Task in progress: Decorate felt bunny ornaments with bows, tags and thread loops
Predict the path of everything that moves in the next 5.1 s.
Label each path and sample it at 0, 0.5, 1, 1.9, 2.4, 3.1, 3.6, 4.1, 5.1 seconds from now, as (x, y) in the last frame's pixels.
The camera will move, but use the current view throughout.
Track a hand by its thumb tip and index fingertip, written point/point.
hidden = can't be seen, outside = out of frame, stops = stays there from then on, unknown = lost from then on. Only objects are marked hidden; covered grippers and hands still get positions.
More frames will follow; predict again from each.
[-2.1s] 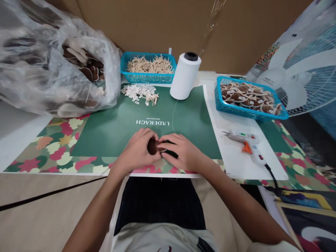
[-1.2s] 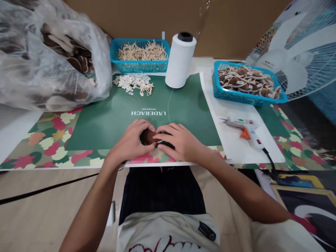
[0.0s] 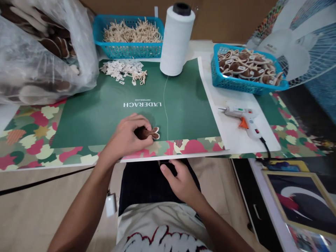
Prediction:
brown felt bunny ornament: (147, 133) (147, 135) (148, 133) (147, 135) (147, 135) (148, 135) (148, 135) (149, 136) (169, 165)
white thread strand: (166, 112) (166, 112) (166, 112) (166, 112) (166, 112) (166, 112) (166, 112) (166, 112) (170, 137)
left hand: (149, 136)/(150, 133) (155, 138)/(154, 132) (153, 140)/(152, 132) (153, 139)/(152, 135) (154, 141)/(153, 133) (153, 141)/(153, 133) (152, 141)/(152, 134) (154, 140)/(153, 139) (174, 170)/(175, 168)
right hand: (163, 167)/(160, 161) (161, 141)/(153, 136) (158, 139)/(153, 135) (161, 139)/(155, 138) (159, 142)/(153, 136) (160, 142)/(154, 136) (160, 141)/(154, 136) (165, 142)/(160, 137) (177, 203)/(172, 209)

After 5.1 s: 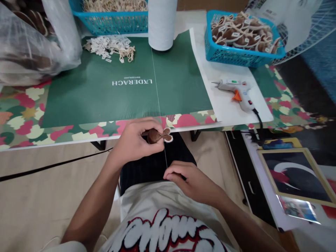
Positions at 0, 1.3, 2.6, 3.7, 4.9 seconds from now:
brown felt bunny ornament: (158, 136) (169, 147) (168, 139) (168, 141) (172, 137)
white thread strand: (160, 112) (168, 107) (165, 98) (166, 101) (168, 94)
left hand: (163, 140)/(163, 138) (178, 153)/(177, 147) (178, 144)/(174, 136) (182, 148)/(174, 137) (182, 141)/(167, 125)
right hand: (169, 174)/(164, 179) (184, 155)/(180, 161) (178, 146)/(176, 151) (176, 142)/(177, 136) (176, 132)/(181, 136)

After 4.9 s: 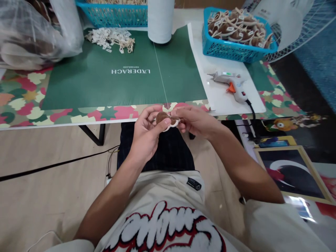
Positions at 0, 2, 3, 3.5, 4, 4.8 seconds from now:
brown felt bunny ornament: (165, 120) hidden (155, 125) (159, 133) (157, 134) (161, 145)
white thread strand: (161, 76) (163, 58) (166, 67) stops
right hand: (169, 115)/(174, 119) (168, 73)/(167, 65) (163, 109)/(153, 118) (161, 119)/(157, 125) (165, 121)/(158, 125) (167, 128)/(161, 130)

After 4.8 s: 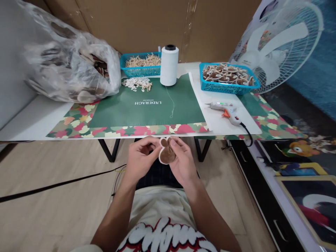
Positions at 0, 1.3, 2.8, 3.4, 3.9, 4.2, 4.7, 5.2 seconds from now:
brown felt bunny ornament: (167, 152) (169, 160) (166, 152) (162, 147) (159, 143) (161, 145) (159, 149) (162, 150)
left hand: (167, 147)/(164, 145) (165, 159)/(170, 157) (164, 146)/(165, 148) (164, 146)/(162, 143) (160, 143)/(160, 140) (162, 146)/(163, 144) (160, 144)/(160, 147) (169, 153)/(166, 147)
right hand: (171, 140)/(168, 142) (168, 145)/(164, 147) (172, 139)/(166, 147) (167, 144)/(163, 138) (163, 144)/(162, 138) (163, 143)/(161, 140) (163, 143)/(159, 142) (165, 140)/(161, 143)

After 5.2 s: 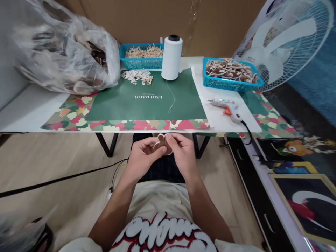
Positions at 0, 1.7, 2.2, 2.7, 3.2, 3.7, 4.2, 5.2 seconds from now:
brown felt bunny ornament: (163, 145) (90, 111) (80, 113) (78, 110) (80, 108) stops
brown felt bunny ornament: hidden hidden hidden hidden (131, 99) (142, 108) (146, 113) (146, 112)
left hand: (170, 148)/(167, 143) (92, 118)/(91, 108) (89, 119)/(79, 110) (89, 117)/(80, 108) (132, 101)/(133, 100) (137, 99)/(146, 104) (148, 113)/(149, 110) (149, 115)/(151, 111)
right hand: (166, 135)/(162, 138) (86, 91)/(89, 93) unknown

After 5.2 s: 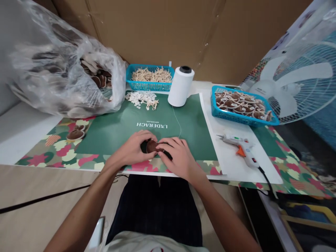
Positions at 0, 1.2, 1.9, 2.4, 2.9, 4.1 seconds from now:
brown felt bunny ornament: (151, 147) (154, 149) (175, 151) (173, 146) (184, 137) (177, 133)
white thread strand: (178, 123) (178, 126) (179, 131) (178, 124) (179, 119) (173, 117)
left hand: (154, 151)/(157, 145) (156, 151)/(154, 152) (176, 157)/(177, 155) (182, 152)/(180, 150) (189, 142)/(187, 142) (180, 133)/(177, 129)
right hand: (160, 152)/(156, 149) (178, 143)/(177, 146) (184, 163)/(185, 167) (187, 150)/(183, 155) (201, 148)/(197, 156) (180, 139)/(179, 144)

